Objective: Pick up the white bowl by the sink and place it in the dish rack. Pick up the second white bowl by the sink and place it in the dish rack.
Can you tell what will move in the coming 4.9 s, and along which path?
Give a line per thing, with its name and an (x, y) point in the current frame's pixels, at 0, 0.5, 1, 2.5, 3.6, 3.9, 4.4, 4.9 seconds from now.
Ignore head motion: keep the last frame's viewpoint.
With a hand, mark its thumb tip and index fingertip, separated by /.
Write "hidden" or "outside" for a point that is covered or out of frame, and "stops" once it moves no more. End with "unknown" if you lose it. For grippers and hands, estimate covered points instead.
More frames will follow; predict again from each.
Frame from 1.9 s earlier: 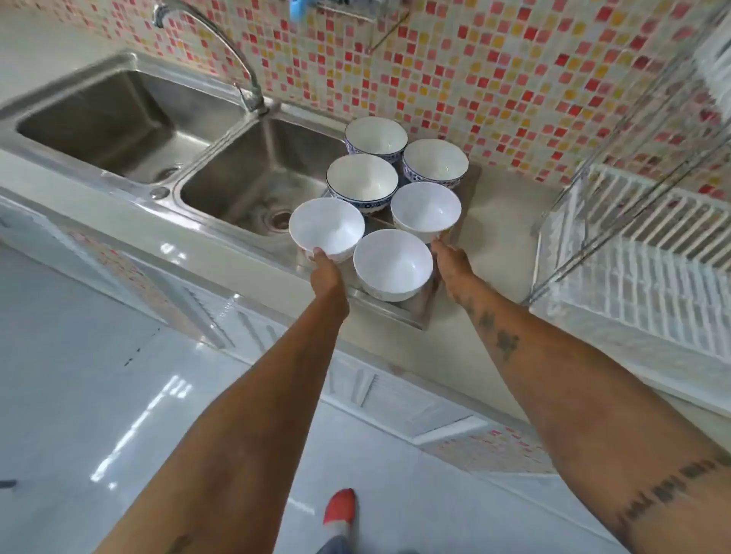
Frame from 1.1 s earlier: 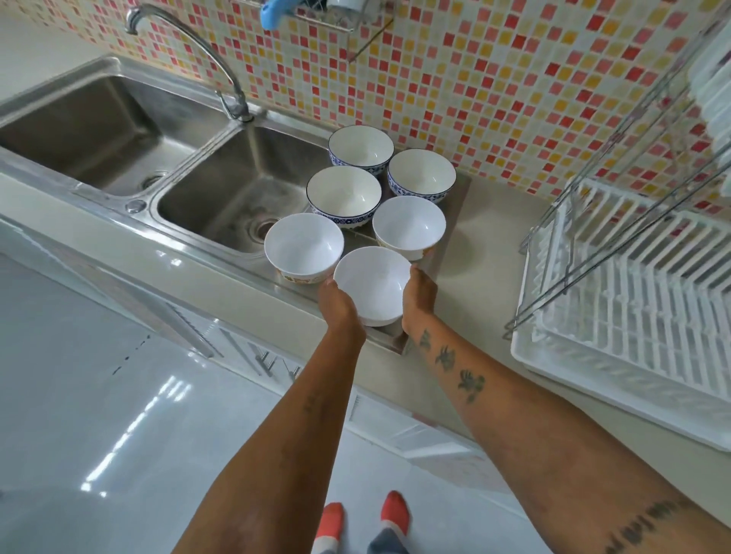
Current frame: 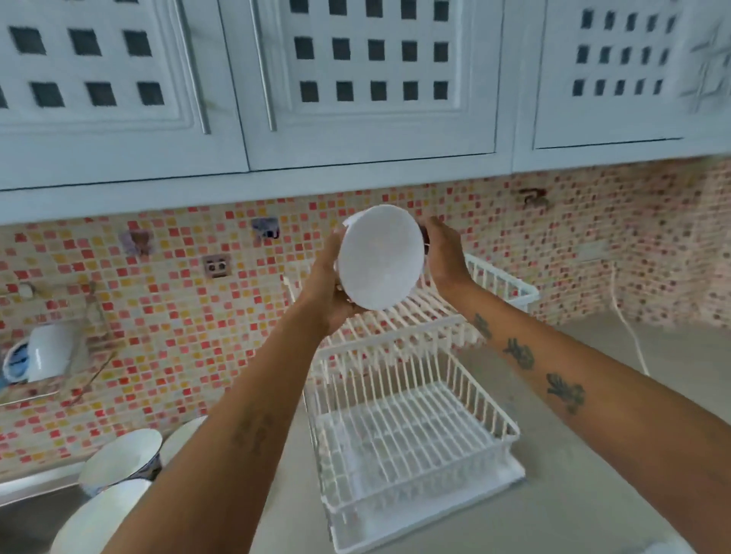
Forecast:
white bowl with cartoon print: (380, 257) (450, 284) (455, 298) hidden hidden hidden (445, 302) (445, 302)
white bowl with cartoon print: outside outside outside outside outside (22, 533) (200, 296) (434, 236)
left hand: (341, 230)/(365, 240) (465, 305)/(435, 265) (449, 314)/(443, 283) outside outside outside (142, 280)/(185, 274) (407, 210)/(421, 228)
right hand: (426, 222)/(410, 244) (439, 256)/(451, 272) (457, 277)/(462, 282) outside outside (88, 501)/(72, 483) (261, 296)/(256, 266) (475, 218)/(467, 222)

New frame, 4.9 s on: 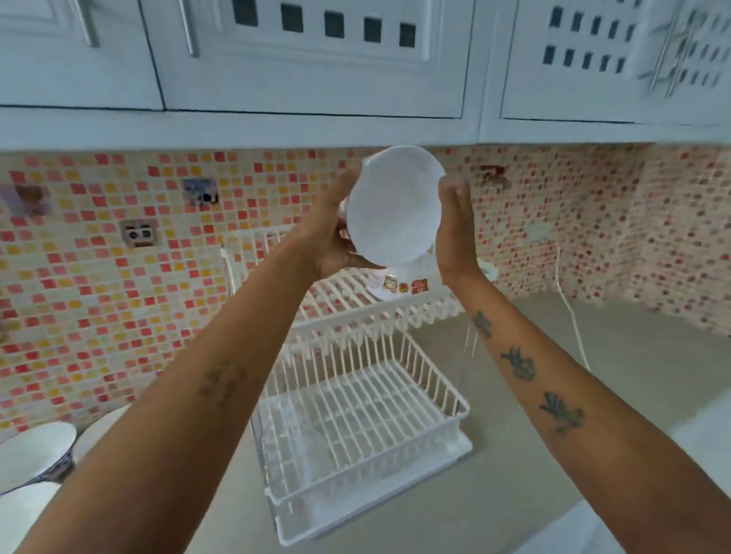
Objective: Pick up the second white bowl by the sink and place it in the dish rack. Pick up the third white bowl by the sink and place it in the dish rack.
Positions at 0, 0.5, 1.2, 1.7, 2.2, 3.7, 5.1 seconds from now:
white bowl with cartoon print: (395, 206) (424, 221) (423, 254) (422, 267) (410, 272) stops
white bowl with cartoon print: (102, 504) (102, 504) (102, 504) (102, 504) hidden (107, 508) (313, 211)
left hand: (365, 173)/(380, 197) (438, 238)/(403, 203) (427, 285)/(404, 240) (419, 293)/(401, 253) (381, 228)/(361, 227) (61, 526)/(74, 524) (278, 200)/(321, 207)
right hand: (440, 188)/(431, 192) (444, 191)/(428, 225) (422, 229)/(429, 240) (421, 247)/(428, 246) (427, 221)/(424, 220) (135, 463)/(133, 469) (373, 186)/(359, 204)

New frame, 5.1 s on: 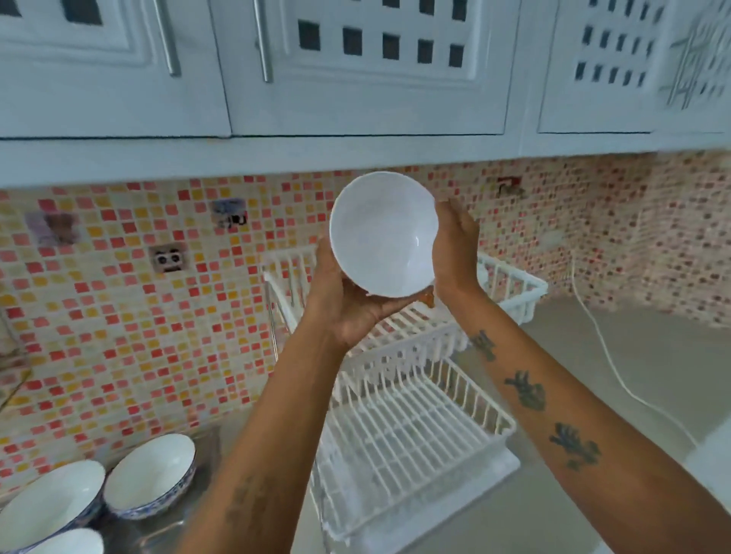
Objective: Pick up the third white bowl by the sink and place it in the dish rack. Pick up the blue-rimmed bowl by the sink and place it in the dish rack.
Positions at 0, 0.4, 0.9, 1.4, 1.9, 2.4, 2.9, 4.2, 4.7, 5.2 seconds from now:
white bowl with cartoon print: (385, 234) (461, 235) (455, 264) (453, 282) (454, 283) (459, 275) stops
blue-rimmed patterned bowl: (66, 544) (66, 544) (66, 544) (66, 544) (66, 544) (66, 544) (66, 544) outside (85, 426) (322, 244)
left hand: (347, 224)/(384, 229) (475, 238)/(434, 218) (472, 277)/(440, 248) (445, 244)/(413, 256) (448, 253)/(415, 257) (340, 226)/(342, 238) outside outside outside/(39, 425) (243, 230)/(311, 259)
right hand: (437, 206)/(422, 224) (508, 196)/(480, 210) (453, 240)/(457, 236) (461, 253)/(461, 255) (463, 253)/(459, 252) (368, 213)/(362, 229) (25, 377)/(23, 402) outside/(92, 547) (117, 407)/(92, 385) (357, 225)/(343, 201)

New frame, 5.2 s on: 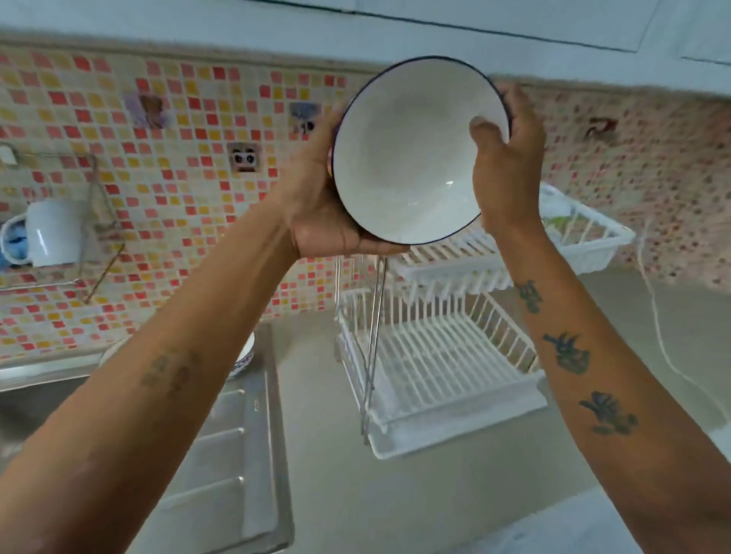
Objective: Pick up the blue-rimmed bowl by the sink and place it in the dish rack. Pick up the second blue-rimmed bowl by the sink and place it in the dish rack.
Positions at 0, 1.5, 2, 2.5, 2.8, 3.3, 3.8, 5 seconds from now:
blue-rimmed patterned bowl: (419, 151) (422, 232) (425, 246) stops
blue-rimmed patterned bowl: (242, 354) (242, 354) (242, 354) (242, 354) (242, 354) (220, 350) (224, 348) (461, 149)
left hand: (363, 114)/(414, 161) (452, 257)/(412, 191) (364, 172)/(325, 166) (175, 283)/(175, 301) (185, 358)/(187, 376) (208, 366)/(201, 369) (205, 372)/(201, 356) (407, 117)/(448, 149)
right hand: (473, 127)/(468, 97) (448, 210)/(442, 206) (458, 151)/(448, 166) (202, 229)/(192, 231) (235, 321)/(246, 321) (231, 352)/(248, 347) (245, 348)/(255, 341) (508, 144)/(502, 110)

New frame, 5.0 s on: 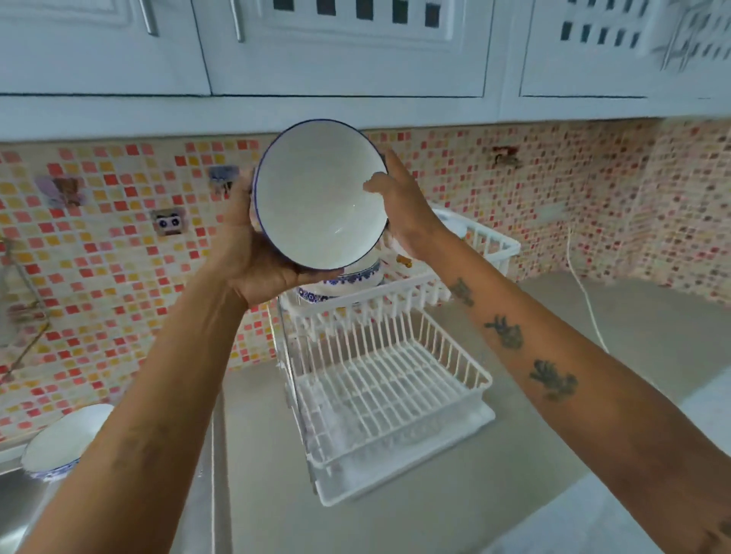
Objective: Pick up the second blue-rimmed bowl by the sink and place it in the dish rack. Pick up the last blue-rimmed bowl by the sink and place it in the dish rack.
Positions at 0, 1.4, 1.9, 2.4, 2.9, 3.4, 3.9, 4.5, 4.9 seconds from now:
blue-rimmed patterned bowl: (321, 195) (345, 250) (352, 256) (350, 263) stops
blue-rimmed patterned bowl: (64, 443) (64, 443) (64, 443) (64, 443) (64, 443) (64, 443) (77, 440) (90, 410) (126, 290)
left hand: (263, 175)/(318, 195) (371, 276)/(318, 229) (374, 281)/(314, 229) (208, 224)/(202, 232) outside/(9, 423) (13, 448)/(21, 477) (43, 467)/(48, 455) (8, 439)/(82, 431) (67, 277)/(157, 281)
right hand: (365, 185)/(359, 158) (354, 228)/(351, 244) (354, 234)/(353, 251) (245, 188)/(245, 207) (50, 345)/(55, 352) (85, 419)/(126, 412) (107, 436)/(119, 414) (139, 392)/(127, 363) (184, 262)/(155, 222)

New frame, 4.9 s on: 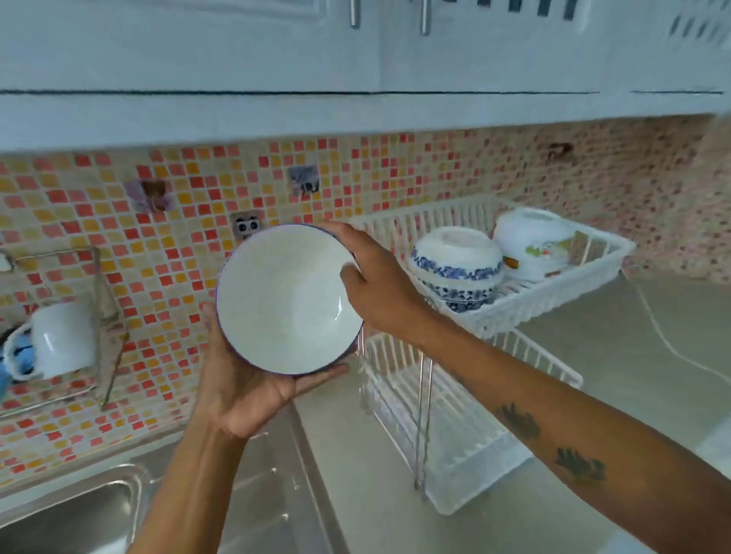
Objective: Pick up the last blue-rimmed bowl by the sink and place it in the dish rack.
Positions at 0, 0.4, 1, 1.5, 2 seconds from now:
blue-rimmed patterned bowl: (290, 299) (464, 184) (490, 202) (482, 226) (474, 236)
left hand: (236, 287)/(306, 289) (423, 147)/(449, 171) (528, 227)/(463, 185) (519, 253)/(459, 209) (511, 260)/(453, 216)
right hand: (348, 268)/(315, 226) (535, 131)/(498, 136) (504, 166)/(479, 191) (499, 198)/(476, 213) (486, 210)/(472, 233)

